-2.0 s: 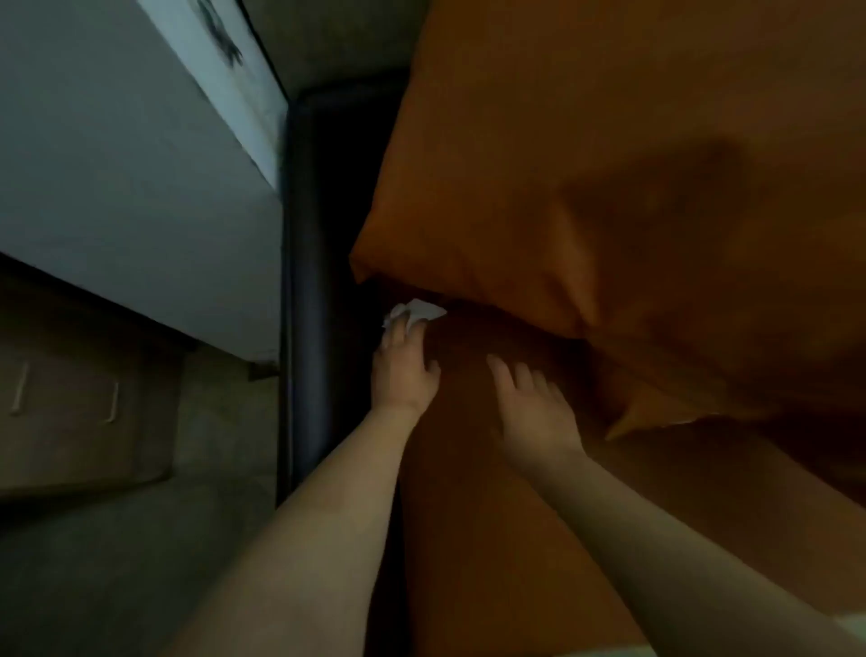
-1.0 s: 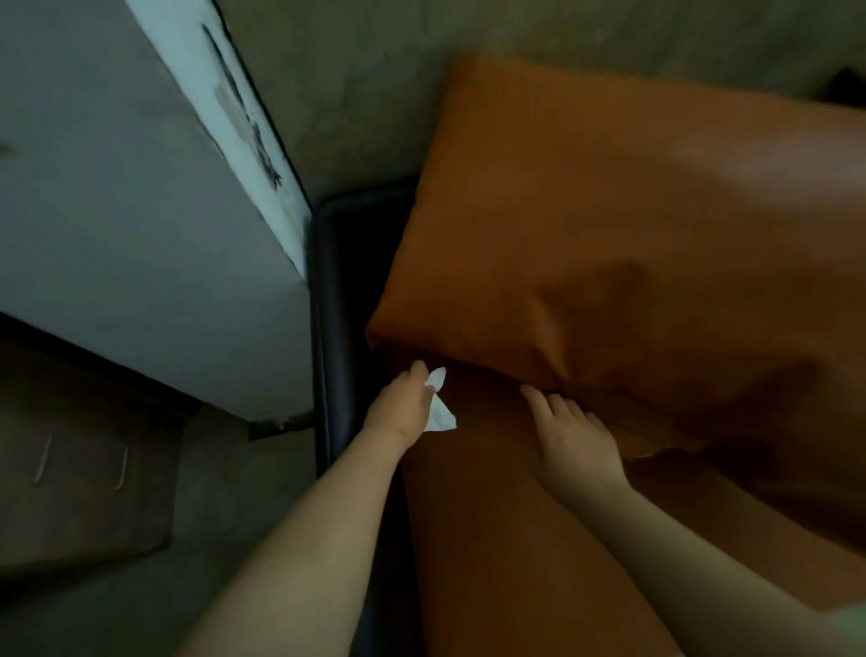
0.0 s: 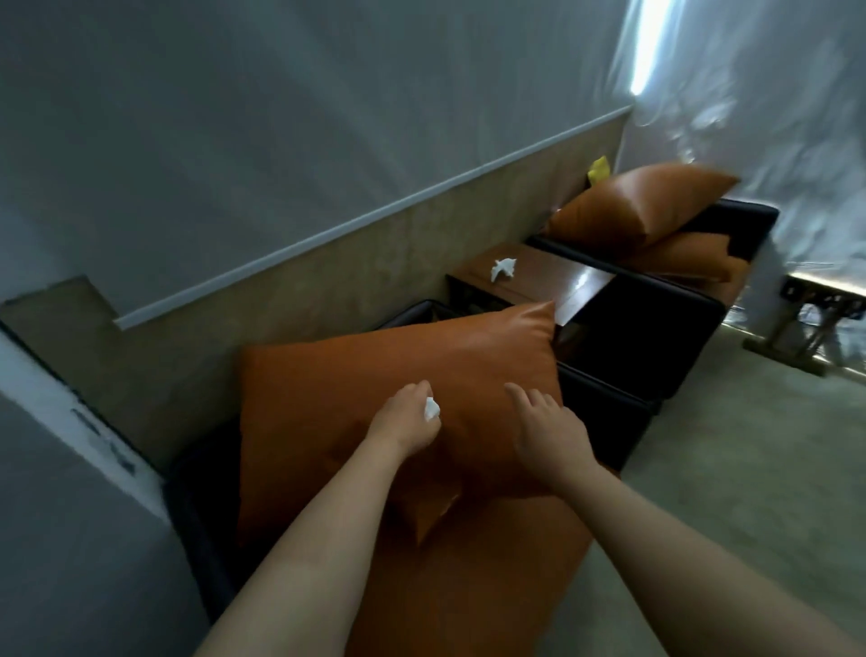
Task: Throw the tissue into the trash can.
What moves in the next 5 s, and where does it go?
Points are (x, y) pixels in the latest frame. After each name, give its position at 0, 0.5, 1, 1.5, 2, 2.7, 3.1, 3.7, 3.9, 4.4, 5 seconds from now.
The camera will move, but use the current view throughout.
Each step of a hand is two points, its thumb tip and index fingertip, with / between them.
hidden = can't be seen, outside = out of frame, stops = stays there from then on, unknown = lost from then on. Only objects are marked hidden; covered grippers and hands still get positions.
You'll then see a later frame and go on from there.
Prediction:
crumpled white tissue: (430, 408) (621, 406) (689, 390) hidden hidden (618, 361) (606, 357) (592, 368) (608, 395) (608, 415) (608, 415)
left hand: (436, 413)/(428, 405) (703, 415)/(676, 412) (814, 385)/(780, 389) (753, 299)/(730, 319) (732, 284)/(719, 296) (714, 292)/(702, 292) (680, 282)/(675, 280) (667, 277)/(645, 278) (663, 276)/(645, 277) (666, 274)/(650, 275) (681, 274)/(667, 274)
right hand: (519, 418)/(508, 371) (776, 426)/(764, 369) outside/(865, 366) (800, 321)/(790, 287) (778, 294)/(767, 269) (765, 286)/(746, 269) (728, 260)/(712, 244) (713, 257)/(698, 244) (711, 256)/(694, 243) (716, 256)/(699, 244) (702, 260)/(685, 253)

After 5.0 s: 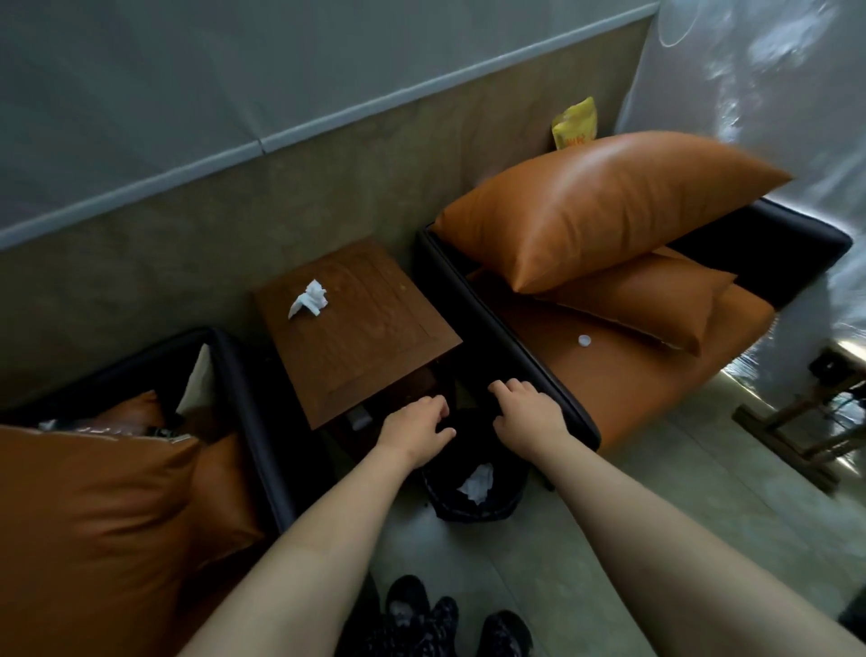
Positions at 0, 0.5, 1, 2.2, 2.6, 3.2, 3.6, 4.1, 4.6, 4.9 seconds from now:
crumpled white tissue: (310, 298) (310, 298) (310, 298) (310, 298) (310, 298) (315, 291) (329, 305) (324, 295) (375, 319) (390, 327)
left hand: (456, 424)/(445, 412) (395, 415)/(384, 410) (257, 432)/(251, 422) (370, 327)/(361, 315) (336, 306)/(327, 301) (314, 296)/(305, 272) (325, 312)/(320, 296) (314, 299)/(320, 296) (389, 317)/(379, 327) (390, 335)/(391, 337)
right hand: (497, 410)/(491, 380) (428, 407)/(434, 375) (283, 430)/(289, 394) (409, 317)/(409, 291) (405, 292)/(400, 268) (351, 285)/(351, 264) (351, 291)/(351, 269) (364, 287)/(361, 258) (440, 324)/(433, 291) (457, 340)/(452, 301)

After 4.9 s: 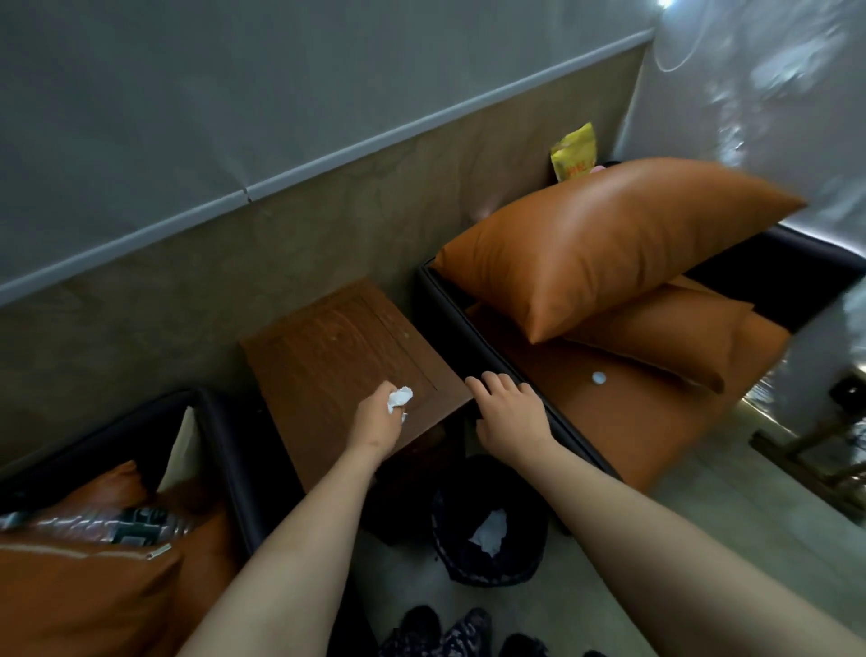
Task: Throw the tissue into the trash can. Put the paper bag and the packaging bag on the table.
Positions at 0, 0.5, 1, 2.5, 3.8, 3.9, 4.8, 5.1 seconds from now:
crumpled white tissue: (399, 398) (377, 438) hidden (497, 481) (481, 529) stops
left hand: (399, 407)/(400, 409) (370, 437)/(360, 461) (428, 420)/(412, 455) (491, 485)/(482, 470) (410, 448)/(409, 432) (383, 439)/(381, 421) (246, 459)/(243, 446) (213, 474)/(210, 463)
right hand: (478, 415)/(469, 368) (427, 462)/(420, 412) (490, 466)/(488, 414) (586, 507)/(580, 450) (490, 446)/(482, 396) (469, 435)/(458, 389) (326, 428)/(319, 397) (283, 449)/(272, 423)

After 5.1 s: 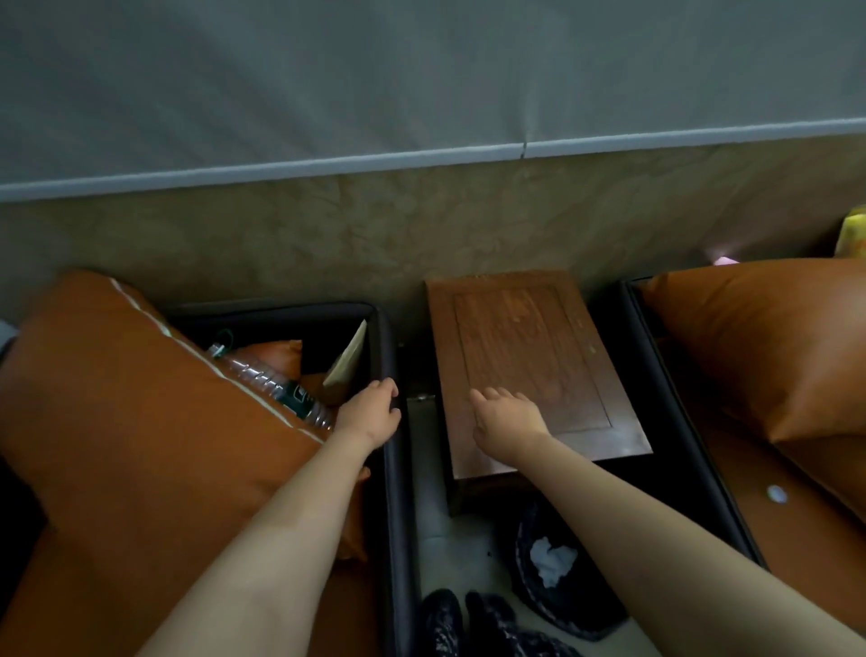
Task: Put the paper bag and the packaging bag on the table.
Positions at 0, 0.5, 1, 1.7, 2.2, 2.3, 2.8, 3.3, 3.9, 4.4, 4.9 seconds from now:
brown paper pouch: (345, 363) (345, 363) (345, 363) (345, 363) (349, 350) (350, 353) (349, 359) (347, 326) (415, 245) (451, 258) (450, 251)
left hand: (398, 406)/(395, 392) (415, 368)/(400, 353) (409, 344)/(398, 330) (360, 338)/(343, 332) (344, 364)/(334, 360) (336, 369)/(337, 368) (340, 373)/(344, 373) (342, 305)/(329, 304) (406, 212)/(412, 211) (446, 202)/(450, 202) (429, 227)/(399, 223)
right hand: (477, 421)/(469, 388) (490, 361)/(477, 332) (482, 336)/(467, 308) (424, 318)/(413, 293) (415, 326)/(404, 305) (415, 327)/(405, 306) (429, 337)/(421, 318) (407, 320)/(403, 290) (405, 289)/(426, 230) (474, 235)/(455, 234) (478, 207)/(466, 218)

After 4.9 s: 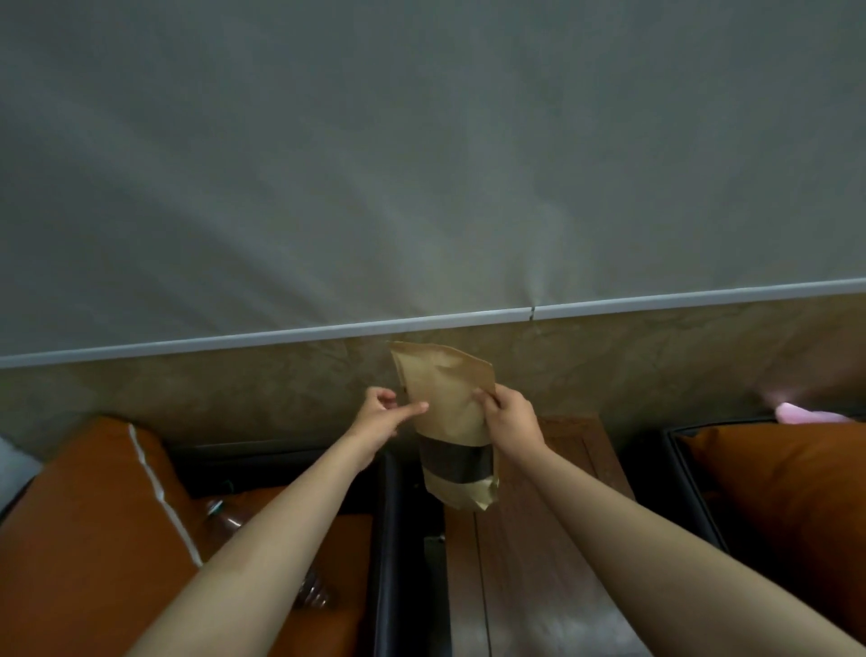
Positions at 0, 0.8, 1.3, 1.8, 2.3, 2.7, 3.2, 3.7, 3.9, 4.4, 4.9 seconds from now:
brown paper pouch: (452, 424) (476, 426) (481, 422) (477, 408) (476, 409) (469, 411) (470, 409) (464, 402) stops
left hand: (427, 403)/(399, 393) (467, 410)/(452, 407) (474, 405)/(458, 403) (470, 396)/(452, 392) (464, 407)/(448, 403) (458, 404)/(439, 403) (464, 423)/(443, 420) (490, 437)/(469, 417) (498, 473)/(485, 437) (509, 553)/(511, 516) outside/(592, 642)
right hand: (478, 386)/(466, 396) (496, 381)/(504, 379) (495, 392)/(507, 386) (478, 388)/(512, 388) (473, 410)/(512, 399) (466, 416)/(515, 403) (476, 414)/(521, 408) (499, 445)/(522, 412) (522, 480)/(530, 436) (564, 570)/(559, 517) outside

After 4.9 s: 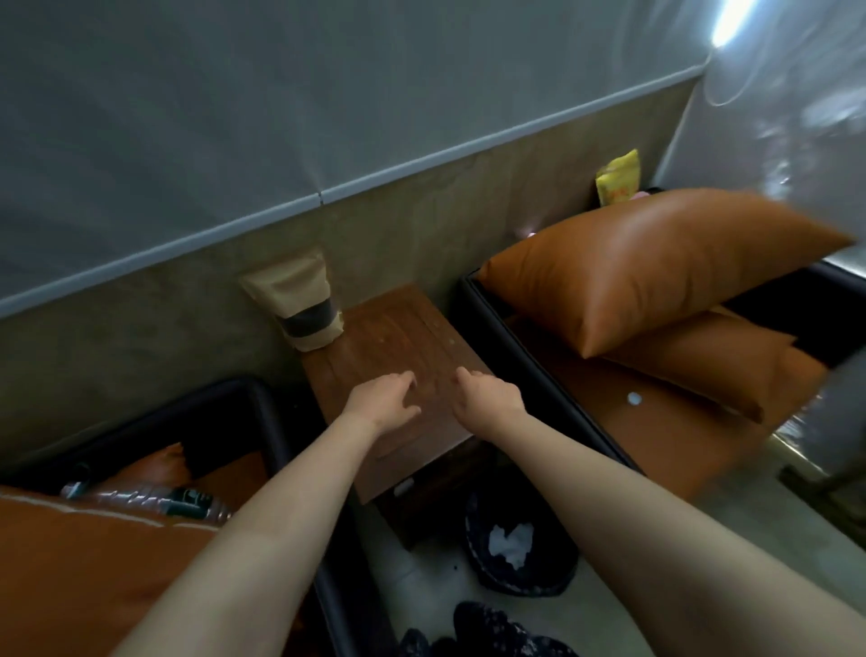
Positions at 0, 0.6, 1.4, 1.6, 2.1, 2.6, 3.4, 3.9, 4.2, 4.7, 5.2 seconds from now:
yellow packaging bag with red lettering: (618, 179) (618, 179) (618, 179) (618, 179) (618, 179) (618, 179) (617, 181) (609, 190) (616, 191) (626, 163) (665, 105)
left hand: (422, 403)/(415, 382) (696, 421)/(682, 398) (748, 272)/(732, 259) (715, 251)/(702, 241) (683, 213)/(670, 205) (663, 165)/(650, 161) (621, 179)/(608, 178) (609, 180)/(606, 183) (607, 179)/(609, 183) (621, 137)/(618, 142) (663, 64)/(665, 69)
right hand: (455, 393)/(457, 373) (711, 414)/(710, 393) (781, 270)/(781, 256) (751, 260)/(753, 249) (714, 203)/(711, 193) (687, 163)/(684, 157) (641, 172)/(648, 163) (624, 168)/(636, 164) (629, 166)/(639, 164) (648, 127)/(662, 129) (701, 53)/(717, 58)

